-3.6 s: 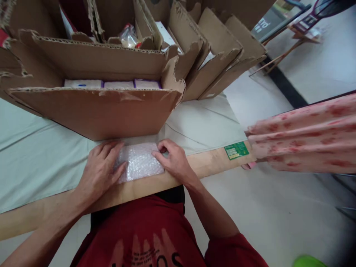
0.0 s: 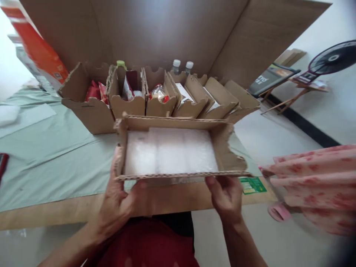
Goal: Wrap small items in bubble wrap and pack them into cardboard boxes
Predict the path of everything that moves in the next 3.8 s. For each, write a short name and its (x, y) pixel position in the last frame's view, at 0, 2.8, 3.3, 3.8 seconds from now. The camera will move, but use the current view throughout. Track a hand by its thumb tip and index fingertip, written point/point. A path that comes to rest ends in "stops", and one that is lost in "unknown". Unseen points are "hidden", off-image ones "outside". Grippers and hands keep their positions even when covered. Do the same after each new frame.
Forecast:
right hand: (204, 164)/(207, 145) (189, 187)/(184, 193) unknown

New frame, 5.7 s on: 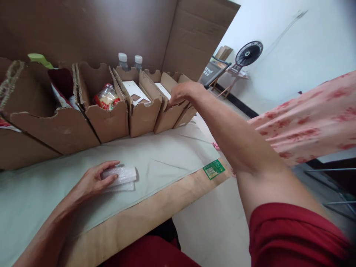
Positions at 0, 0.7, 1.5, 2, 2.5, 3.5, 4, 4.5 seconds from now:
small bubble wrap piece: hidden (164, 126) (124, 183) (124, 182) (123, 182) (120, 173) hidden hidden
small bubble wrap piece: hidden hidden hidden (134, 104) (133, 105) (121, 151) (118, 152) (113, 154)
left hand: (118, 173)/(118, 163) (117, 172)/(119, 164) (120, 177)/(122, 166) (116, 178)/(120, 170) (115, 177)/(118, 171) (122, 176)/(116, 148) (118, 174)/(116, 162) (111, 168)/(112, 155)

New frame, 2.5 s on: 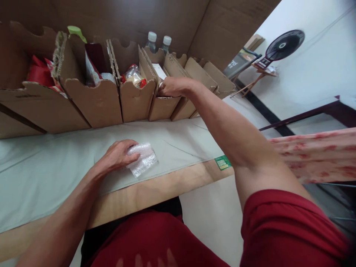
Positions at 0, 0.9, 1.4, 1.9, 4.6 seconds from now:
small bubble wrap piece: (142, 159) (141, 151) hidden hidden hidden
small bubble wrap piece: (161, 88) (145, 131) (140, 133) (137, 134) hidden
small bubble wrap piece: hidden hidden hidden (138, 56) (146, 138)
small bubble wrap piece: (107, 77) (107, 77) (107, 77) (107, 77) (76, 11)
left hand: (137, 154)/(137, 150) (142, 154)/(139, 128) (137, 153)/(136, 142) (132, 146)/(133, 135) (136, 152)/(140, 139)
right hand: (158, 94)/(159, 93) (149, 145)/(152, 145) (133, 83)/(132, 81) (159, 55)/(162, 59) (111, 26)/(107, 24)

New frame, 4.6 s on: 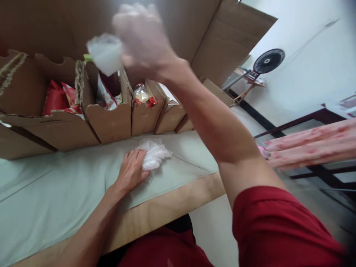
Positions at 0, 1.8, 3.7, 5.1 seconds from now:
right hand: (131, 61)/(128, 60) (138, 154)/(133, 154) (138, 151)/(135, 154) (137, 151)/(135, 154)

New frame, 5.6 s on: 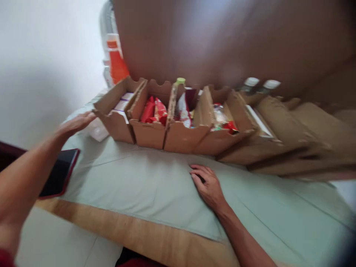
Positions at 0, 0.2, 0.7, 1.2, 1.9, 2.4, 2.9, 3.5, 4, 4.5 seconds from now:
cardboard box with red snack packets: (334, 141) (334, 141) (334, 141) outside (285, 201) (249, 183) (254, 183) (266, 183) (270, 182) (270, 183)
right hand: (190, 172)/(185, 174) (188, 176)/(184, 177) (278, 190)/(263, 176) outside outside unknown

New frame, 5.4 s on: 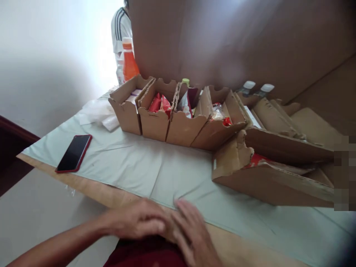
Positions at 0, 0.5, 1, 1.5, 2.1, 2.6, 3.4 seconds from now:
long bubble wrap sheet: (96, 111) (96, 111) (79, 100) (129, 159) (177, 189) (181, 190) (173, 193)
right hand: (179, 231)/(173, 212) (165, 211)/(158, 215) (166, 211)/(159, 214) (170, 211)/(174, 176) (213, 210)/(205, 207) (227, 213)/(225, 201) (224, 223)/(219, 209)

